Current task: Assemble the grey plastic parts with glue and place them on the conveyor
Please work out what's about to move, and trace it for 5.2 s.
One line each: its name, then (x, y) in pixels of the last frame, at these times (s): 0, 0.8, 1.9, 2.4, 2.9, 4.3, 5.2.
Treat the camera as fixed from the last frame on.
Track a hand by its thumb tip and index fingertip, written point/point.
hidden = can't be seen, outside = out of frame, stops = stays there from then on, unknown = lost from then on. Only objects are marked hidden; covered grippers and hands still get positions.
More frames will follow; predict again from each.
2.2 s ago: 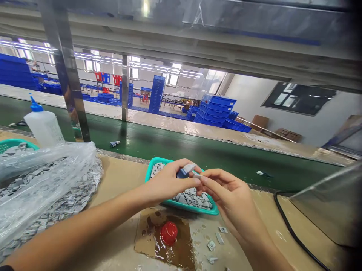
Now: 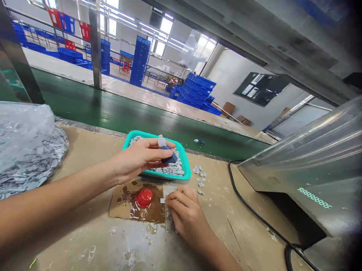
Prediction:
blue and grey plastic assembly: (167, 151) (175, 167) (151, 135) (129, 114) (113, 121) stops
blue and grey plastic assembly: (199, 142) (199, 142) (199, 142) (199, 142) (185, 126) (156, 156) (156, 165)
small grey plastic piece: (163, 201) (195, 166) hidden hidden hidden hidden hidden
small grey plastic piece: hidden hidden hidden hidden (209, 179) (171, 170) (178, 188)
left hand: (173, 151)/(175, 147) (183, 180)/(175, 163) (153, 132)/(162, 126) (128, 120)/(131, 112) (171, 132)/(170, 131) (174, 167)/(171, 159) (171, 167)/(171, 160)
right hand: (172, 200)/(165, 207) (198, 170)/(196, 163) (188, 164)/(180, 159) (175, 162)/(172, 162) (213, 179)/(206, 179) (177, 170)/(172, 171) (185, 197)/(180, 197)

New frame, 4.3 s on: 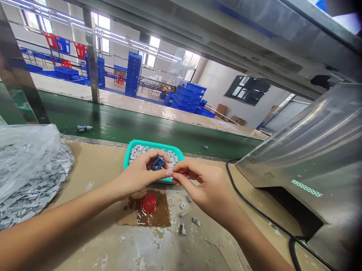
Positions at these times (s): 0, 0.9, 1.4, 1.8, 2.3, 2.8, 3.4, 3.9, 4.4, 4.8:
blue and grey plastic assembly: (158, 163) (156, 175) (136, 170) (141, 169) (145, 172) (147, 173) (155, 182) (165, 188) (165, 192) (161, 192)
small grey plastic piece: (172, 175) (180, 191) (167, 222) (168, 222) (167, 223) (170, 221) (186, 202) (195, 190) (182, 190) (171, 191)
left hand: (174, 172)/(171, 165) (171, 172)/(170, 166) (164, 162)/(165, 158) (161, 156)/(165, 158) (164, 162)/(163, 164) (165, 168)/(167, 168) (168, 181)/(175, 176) (170, 187)/(178, 177) (172, 182)/(168, 191) (170, 184)/(168, 188)
right hand: (176, 174)/(172, 176) (187, 198)/(182, 199) (174, 224)/(170, 229) (176, 223)/(170, 228) (175, 225)/(169, 229) (179, 225)/(173, 229) (192, 209)/(189, 206) (199, 195)/(200, 192) (192, 196)/(187, 194) (183, 195)/(174, 195)

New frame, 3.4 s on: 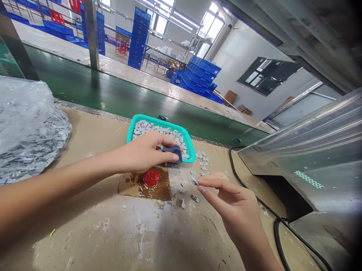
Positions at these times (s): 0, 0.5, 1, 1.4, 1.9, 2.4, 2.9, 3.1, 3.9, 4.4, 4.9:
blue and grey plastic assembly: (172, 154) (179, 162) (178, 167) (174, 166) (178, 166) (114, 80) (95, 92) stops
blue and grey plastic assembly: (163, 117) (163, 117) (163, 117) (163, 117) (163, 117) (163, 117) (125, 99) (131, 107) (165, 154) (157, 156) (145, 162)
small grey plastic piece: (194, 180) (210, 168) (199, 167) (184, 166) (183, 162) hidden hidden hidden hidden hidden hidden
small grey plastic piece: hidden hidden hidden hidden hidden hidden hidden hidden (188, 163) (182, 172) (165, 192)
left hand: (179, 157)/(187, 152) (181, 163)/(189, 154) (184, 158)/(179, 166) (181, 160)/(179, 164) (192, 151)/(188, 165) (114, 85)/(117, 86) (127, 103)/(124, 103) (125, 91)/(129, 92) (194, 168)/(185, 159) (182, 165)/(181, 153) (175, 154)/(179, 147)
right hand: (200, 186)/(198, 184) (213, 174)/(218, 170) (209, 174)/(207, 171) (198, 172)/(190, 171) (207, 163)/(192, 159) (180, 146)/(173, 146) (190, 143)/(184, 143) (191, 142)/(187, 144) (196, 172)/(187, 171) (188, 178)/(184, 180) (173, 190)/(168, 196)

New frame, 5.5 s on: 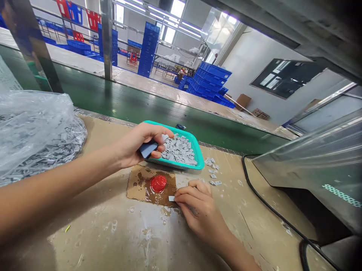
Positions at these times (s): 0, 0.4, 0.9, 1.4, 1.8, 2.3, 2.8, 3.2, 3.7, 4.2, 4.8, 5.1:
blue and grey plastic assembly: (150, 148) (163, 148) (172, 156) (185, 158) (185, 162) (185, 150) (157, 94) (154, 104) stops
blue and grey plastic assembly: (181, 126) (181, 126) (181, 126) (181, 126) (181, 126) (181, 126) (181, 126) (181, 126) (163, 107) (175, 131) (177, 150) (167, 140)
small grey plastic piece: (172, 198) (172, 200) (204, 171) (209, 159) (190, 163) hidden hidden hidden hidden hidden hidden hidden
small grey plastic piece: hidden hidden hidden hidden hidden hidden hidden hidden hidden (188, 146) (193, 162) (183, 186)
left hand: (166, 143)/(173, 138) (174, 143)/(180, 138) (173, 153)/(182, 148) (187, 164)/(185, 150) (188, 173)/(188, 157) (185, 148)/(184, 146) (147, 103)/(149, 92) (149, 113)/(146, 108) (154, 121)/(152, 118) (188, 147)/(178, 147) (196, 168)/(179, 163) (183, 142)/(177, 153)
right hand: (181, 197)/(175, 202) (182, 198)/(176, 204) (208, 177)/(208, 176) (214, 165)/(213, 160) (201, 166)/(193, 168) (190, 165)/(182, 154) (191, 149)/(184, 143) (185, 155)/(176, 151) (191, 147)/(183, 145) (192, 149)/(183, 145) (200, 168)/(190, 171) (192, 188)/(187, 193)

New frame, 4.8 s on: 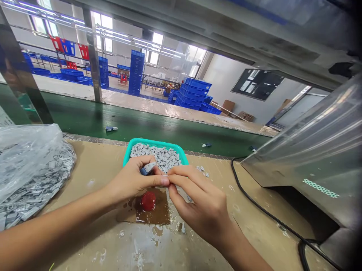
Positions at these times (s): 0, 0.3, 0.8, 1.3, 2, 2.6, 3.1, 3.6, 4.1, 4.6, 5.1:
blue and grey plastic assembly: (148, 169) (142, 160) (143, 164) (158, 164) (159, 169) (164, 179) (164, 179) (127, 129) (117, 127) (108, 125) (108, 125)
blue and grey plastic assembly: (207, 145) (207, 145) (207, 145) (207, 145) (207, 145) (207, 145) (207, 145) (207, 145) (207, 145) (157, 117) (140, 152)
small grey plastic piece: (167, 177) (167, 200) (166, 211) (166, 211) (170, 207) (185, 179) (169, 179) hidden hidden hidden hidden
small grey plastic piece: hidden hidden hidden hidden hidden hidden hidden hidden hidden (175, 153) (160, 158)
left hand: (172, 182)/(158, 178) (160, 158)/(158, 169) (148, 161)/(150, 156) (159, 164)/(162, 161) (162, 173)/(166, 167) (170, 186)/(171, 181) (171, 187)/(166, 186) (127, 125)/(135, 123) (133, 125)/(132, 120) (152, 127)/(151, 128) (160, 156)/(154, 163)
right hand: (174, 182)/(165, 185) (175, 201)/(171, 207) (173, 211)/(167, 214) (176, 210)/(168, 216) (183, 208)/(175, 210) (189, 182)/(186, 178) (177, 188)/(168, 186) (176, 161)/(170, 145) (173, 166)/(171, 171) (177, 152)/(176, 154) (164, 160)/(161, 160)

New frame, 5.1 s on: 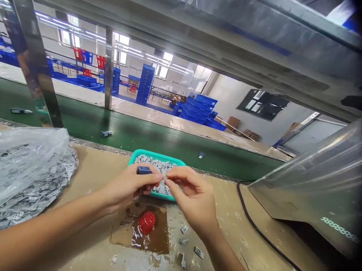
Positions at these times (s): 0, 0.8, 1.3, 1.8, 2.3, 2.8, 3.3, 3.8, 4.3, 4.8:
blue and grey plastic assembly: (145, 171) (138, 172) (138, 173) (146, 177) (151, 179) (154, 183) (153, 190) (160, 209) (163, 212) (133, 139)
small grey plastic piece: (165, 177) (165, 230) (164, 232) (164, 233) (164, 234) (163, 236) (172, 236) (188, 220) (172, 213) hidden
left hand: (165, 176)/(157, 182) (148, 183)/(161, 167) (152, 177)/(154, 163) (159, 179)/(157, 173) (162, 181)/(162, 180) (163, 181)/(164, 172) (163, 197)/(162, 184) (169, 217)/(169, 195) (176, 222)/(174, 205) (135, 140)/(139, 138)
right hand: (168, 180)/(165, 180) (173, 230)/(166, 233) (173, 231)/(166, 238) (174, 235)/(166, 242) (172, 234)/(167, 242) (174, 236)/(168, 245) (179, 238)/(175, 243) (193, 224)/(190, 220) (183, 225)/(173, 221) (185, 179)/(176, 168)

